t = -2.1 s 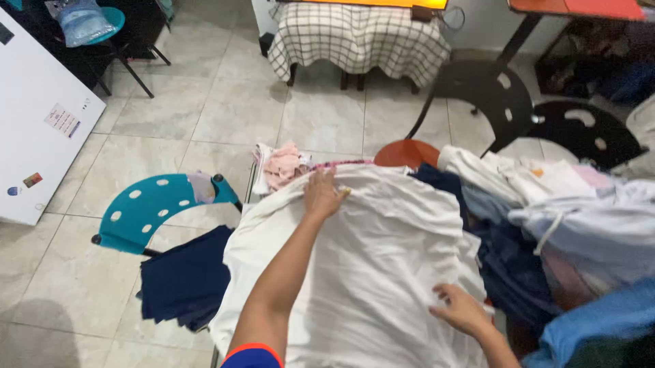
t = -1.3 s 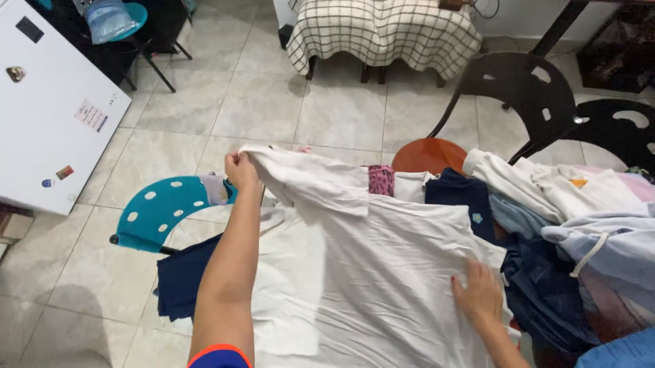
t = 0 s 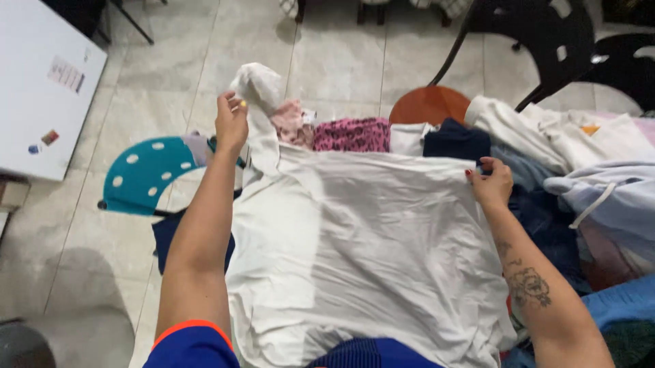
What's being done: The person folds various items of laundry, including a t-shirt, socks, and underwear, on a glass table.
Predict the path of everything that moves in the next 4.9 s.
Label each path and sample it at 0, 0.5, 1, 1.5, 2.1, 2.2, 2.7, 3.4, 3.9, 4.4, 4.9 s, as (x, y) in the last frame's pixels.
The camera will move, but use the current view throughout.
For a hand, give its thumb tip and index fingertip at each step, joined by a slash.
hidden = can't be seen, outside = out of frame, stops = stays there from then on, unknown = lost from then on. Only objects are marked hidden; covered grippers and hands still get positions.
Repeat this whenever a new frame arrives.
white long-sleeve shirt: (368, 256) (378, 259) (381, 251) (380, 247) (364, 255) (363, 262) (373, 255) (392, 286) (400, 270) (384, 258) (375, 257)
left hand: (243, 103)/(233, 93) (286, 158)/(262, 159) (258, 104)/(255, 108) (297, 131)/(278, 112) (303, 302)/(292, 277) (300, 310)/(289, 284) (277, 327)/(263, 302) outside outside outside outside
right hand: (471, 170)/(482, 161) (476, 171)/(473, 175) (522, 160)/(517, 165) (495, 165)/(517, 156) (445, 344)/(466, 326) (454, 345)/(482, 330) outside outside/(506, 367) (512, 286)/(484, 278) (487, 153)/(481, 148) (477, 135)/(474, 134)

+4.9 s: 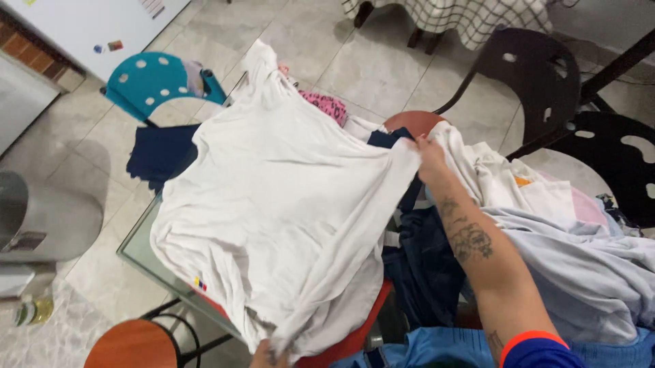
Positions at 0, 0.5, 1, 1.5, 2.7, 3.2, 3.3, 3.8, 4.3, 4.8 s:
white long-sleeve shirt: (281, 204) (295, 186) (290, 188) (280, 194) (285, 191) (283, 188) (283, 188) (287, 188) (288, 192) (293, 210)
left hand: (287, 357)/(272, 338) (261, 281)/(259, 272) (257, 296)/(257, 291) (311, 305)/(302, 282) (338, 347)/(333, 323) (336, 342)/(326, 330) (321, 317)/(315, 304) (290, 274)/(283, 271) (337, 358)/(336, 348) outside/(339, 361)
right hand: (417, 134)/(417, 133) (411, 153)/(418, 140) (427, 125)/(424, 122) (409, 167)/(407, 151) (457, 146)/(457, 147) (448, 144)/(448, 132) (425, 142)/(424, 130) (391, 147)/(385, 145) (448, 160)/(443, 162) (453, 168)/(448, 167)

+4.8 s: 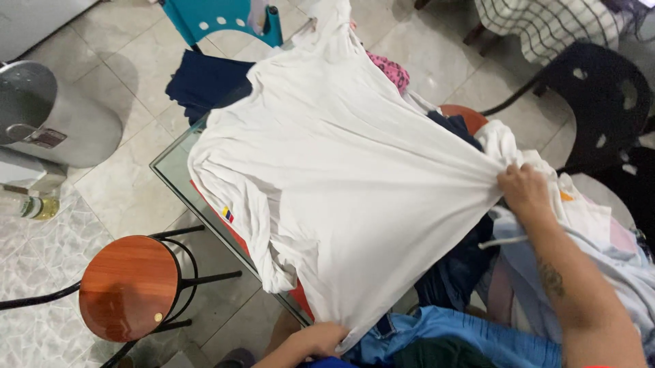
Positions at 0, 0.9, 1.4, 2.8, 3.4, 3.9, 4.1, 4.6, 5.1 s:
white long-sleeve shirt: (333, 184) (343, 188) (353, 167) (357, 157) (345, 163) (354, 151) (335, 167) (328, 166) (324, 165)
left hand: (340, 358)/(344, 339) (359, 67)/(364, 65) (358, 47)/(360, 40) (343, 147)/(353, 123) (343, 144)/(352, 118) (254, 159)/(251, 134) (210, 176)/(195, 162) (228, 169)/(232, 165) (236, 191)/(248, 194)
right hand: (507, 180)/(502, 178) (467, 193)/(493, 172) (468, 194)/(499, 180) (364, 193)/(387, 182) (362, 181)/(385, 171) (349, 222)/(379, 217) (325, 301)/(357, 298) (247, 258)/(261, 238) (254, 238)/(251, 239)

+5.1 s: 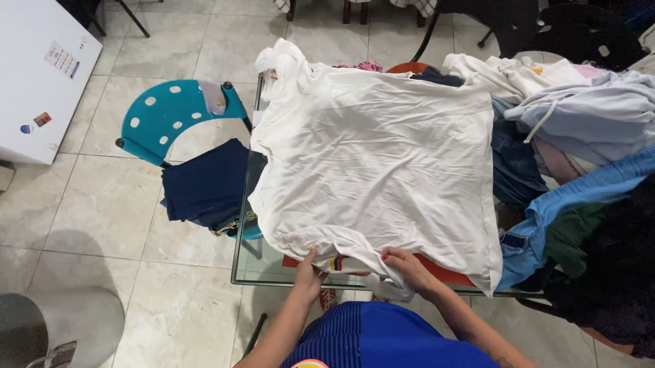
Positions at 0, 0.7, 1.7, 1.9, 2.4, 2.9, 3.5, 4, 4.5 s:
white long-sleeve shirt: (379, 169) (376, 168) (377, 164) (379, 164) (377, 163) (382, 151) (382, 136) (379, 149) (372, 175)
left hand: (312, 247)/(317, 244) (314, 243)/(323, 243) (313, 234)/(320, 232) (297, 232)/(301, 235) (266, 258)/(269, 265) (254, 215)/(258, 216) (280, 158)/(257, 140) (273, 194)/(261, 192) (234, 209)/(229, 205)
right hand: (385, 258)/(378, 264) (371, 270)/(372, 261) (376, 265)/(371, 242) (389, 268)/(388, 242) (437, 249)/(434, 244) (467, 249)/(467, 236) (477, 180)/(493, 171) (482, 214)/(493, 220) (510, 238)/(522, 237)

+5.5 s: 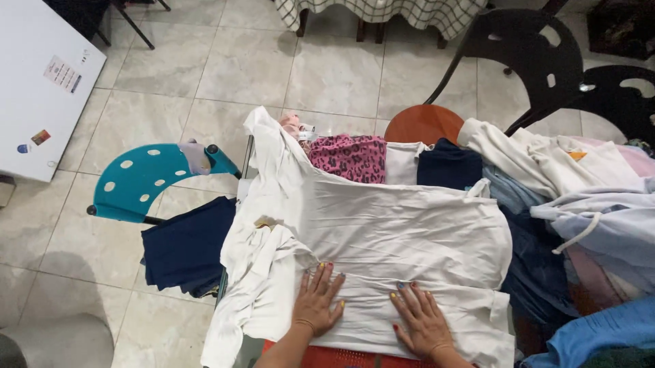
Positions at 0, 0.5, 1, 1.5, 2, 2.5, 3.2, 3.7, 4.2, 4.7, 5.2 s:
white long-sleeve shirt: (374, 261) (369, 264) (369, 264) (369, 264) (369, 264) (369, 264) (367, 250) (360, 259) (346, 284) (354, 272) (366, 261)
left hand: (342, 303)/(341, 274) (341, 303)/(341, 274) (340, 307)/(340, 278) (346, 312)/(343, 280) (346, 310)/(342, 278) (345, 312)/(341, 282) (231, 311)/(216, 303) (208, 314)/(203, 314) (247, 344)/(250, 336) (256, 310)/(266, 286) (253, 294)/(255, 286)
right hand: (394, 325)/(394, 293) (395, 326)/(394, 294) (394, 331)/(393, 298) (387, 331)/(390, 298) (383, 329)/(389, 296) (383, 326)/(389, 293) (383, 323)/(390, 290) (353, 330)/(357, 296) outside/(239, 334) outside/(264, 359) (422, 333)/(428, 323)

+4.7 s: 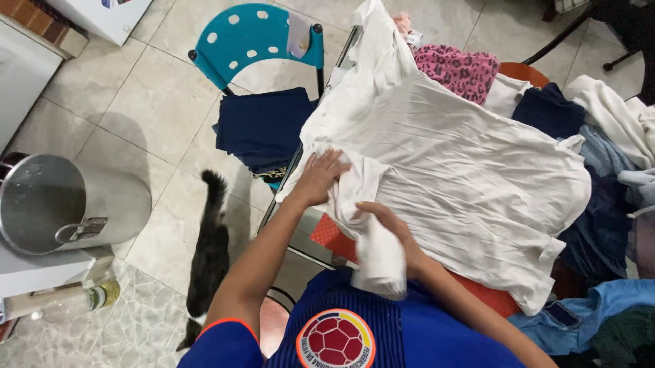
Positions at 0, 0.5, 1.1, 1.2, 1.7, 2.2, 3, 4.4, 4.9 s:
white long-sleeve shirt: (440, 174) (445, 174) (442, 176) (443, 176) (441, 177) (446, 176) (446, 171) (445, 222) (445, 211)
left hand: (331, 187)/(347, 167) (327, 176)/(328, 171) (362, 209)/(361, 183) (366, 225)/(367, 197) (390, 220)/(391, 197) (381, 205)/(379, 179) (428, 96)/(428, 69) (312, 198)/(314, 185) (347, 140)/(326, 122)
right hand: (367, 245)/(362, 208) (498, 236)/(504, 231) (503, 237)/(506, 243) (511, 235)/(512, 239) (467, 232)/(482, 222) (452, 243)/(468, 219) (514, 134)/(526, 111) (540, 283)/(534, 262) (566, 231)/(597, 229)

